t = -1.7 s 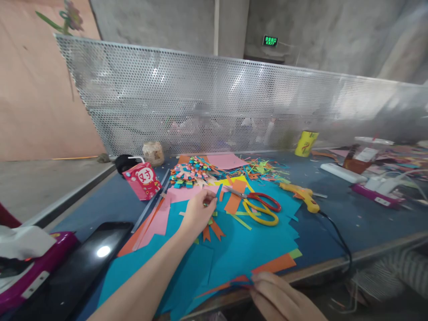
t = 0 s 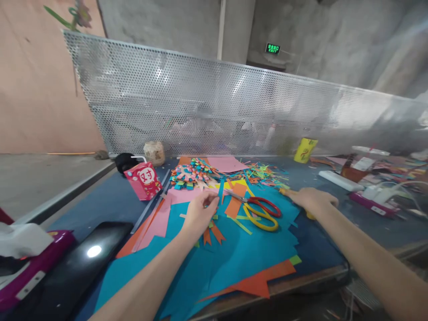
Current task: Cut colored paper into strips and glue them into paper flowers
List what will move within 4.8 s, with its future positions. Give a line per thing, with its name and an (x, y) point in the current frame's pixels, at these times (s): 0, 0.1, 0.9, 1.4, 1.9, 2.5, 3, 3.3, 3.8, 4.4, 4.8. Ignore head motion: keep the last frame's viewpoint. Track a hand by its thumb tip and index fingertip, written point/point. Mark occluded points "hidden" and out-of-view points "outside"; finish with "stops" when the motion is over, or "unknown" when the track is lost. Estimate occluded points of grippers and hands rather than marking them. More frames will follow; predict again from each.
yellow hot glue gun: (294, 194) (292, 193) (267, 169) (263, 168) (265, 169) (265, 168) (263, 169) (262, 172) (285, 185) (293, 198) (293, 198)
blue paper strip: (221, 191) (221, 191) (227, 192) (230, 195) (231, 195) (230, 195) (232, 196) (232, 197) (227, 190) (206, 177) (201, 179)
paper flower with orange ribbon tails: (211, 229) (211, 229) (211, 229) (211, 229) (211, 229) (211, 229) (211, 229) (211, 229) (211, 229) (211, 229) (211, 218)
left hand: (219, 199)/(220, 201) (220, 199)/(220, 201) (227, 202)/(226, 205) (229, 204)/(229, 207) (229, 204)/(228, 207) (229, 204)/(228, 207) (229, 206)/(229, 207) (230, 205)/(229, 208) (227, 201)/(226, 204) (205, 183)/(202, 181) (201, 183)/(198, 179)

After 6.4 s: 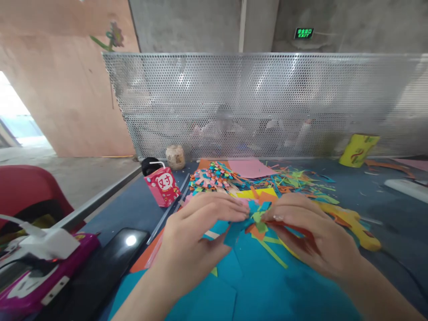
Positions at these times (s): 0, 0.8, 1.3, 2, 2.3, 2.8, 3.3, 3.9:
blue paper strip: (221, 226) (229, 232) (233, 216) (227, 201) hidden hidden hidden (235, 239)
paper flower with orange ribbon tails: (259, 219) (261, 214) (253, 225) (247, 234) (248, 219) (258, 222) (256, 225) (256, 209)
left hand: (229, 226)/(249, 221) (236, 230)/(254, 227) (245, 212)/(252, 209) (241, 203)/(232, 224) (211, 186)/(240, 200) (247, 223)/(245, 199) (247, 230)/(249, 202) (226, 202)/(226, 183)
right hand: (274, 228)/(268, 222) (274, 223)/(271, 216) (265, 224)/(270, 202) (259, 230)/(257, 204) (265, 229)/(254, 222) (280, 259)/(272, 262) (279, 267)/(268, 269) (273, 223)/(270, 219)

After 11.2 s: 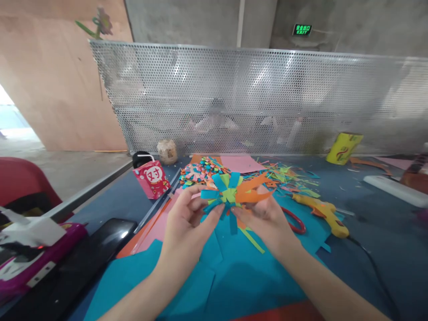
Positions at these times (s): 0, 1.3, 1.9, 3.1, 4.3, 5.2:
blue paper strip: (233, 222) (228, 220) (235, 223) (243, 230) (245, 231) (220, 205)
paper flower with orange ribbon tails: (229, 194) (230, 197) (221, 191) (226, 197) (226, 197) (206, 186)
left hand: (224, 204)/(210, 190) (229, 210)/(214, 190) (218, 202)/(205, 188) (224, 211)/(210, 191) (225, 211)/(211, 192) (202, 197)/(198, 195)
right hand: (232, 207)/(238, 192) (230, 212)/(231, 205) (233, 213)/(236, 199) (229, 209)/(230, 209) (229, 206)/(231, 209) (269, 183)/(263, 180)

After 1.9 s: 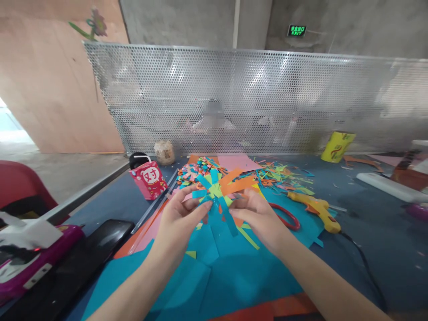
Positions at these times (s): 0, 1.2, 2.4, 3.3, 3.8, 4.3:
blue paper strip: (229, 221) (237, 228) (239, 229) (216, 204) (203, 208) hidden
paper flower with orange ribbon tails: (216, 190) (221, 196) (221, 196) (202, 186) (209, 187) (223, 203)
left hand: (213, 201)/(201, 188) (218, 209)/(206, 191) (219, 209)/(206, 191) (198, 196)/(194, 195) (199, 197)/(203, 193) (198, 192)/(208, 199)
right hand: (228, 211)/(231, 198) (224, 207)/(225, 207) (224, 205)/(226, 208) (261, 181)/(255, 179) (249, 188)/(250, 159) (226, 203)/(229, 196)

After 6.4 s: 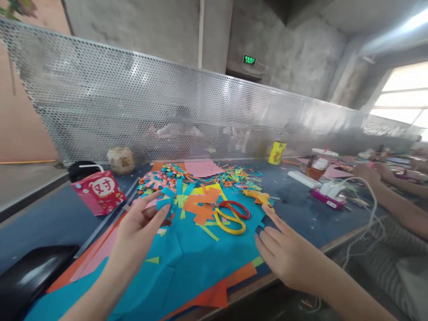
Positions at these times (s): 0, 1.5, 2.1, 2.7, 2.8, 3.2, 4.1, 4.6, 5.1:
yellow hot glue gun: (259, 198) (225, 199) (223, 199) (223, 199) (223, 200) (222, 201) (256, 187) (255, 201) (255, 201)
paper flower with orange ribbon tails: (181, 200) (189, 202) (187, 201) (187, 202) (186, 202) (186, 201) (185, 202) (188, 203) (191, 203)
left hand: (174, 206)/(163, 191) (186, 211)/(181, 205) (185, 209)/(180, 203) (183, 209)/(179, 202) (183, 209)/(179, 202) (184, 209)/(178, 203) (182, 208)/(177, 208) (181, 212)/(176, 211) (185, 211)/(179, 206)
right hand: (265, 249)/(252, 253) (233, 215)/(237, 202) (233, 216)/(235, 202) (234, 216)/(233, 202) (235, 217)/(233, 203) (235, 217)/(232, 205) (256, 197)/(262, 191) (207, 234)/(198, 231) (195, 229)/(199, 228)

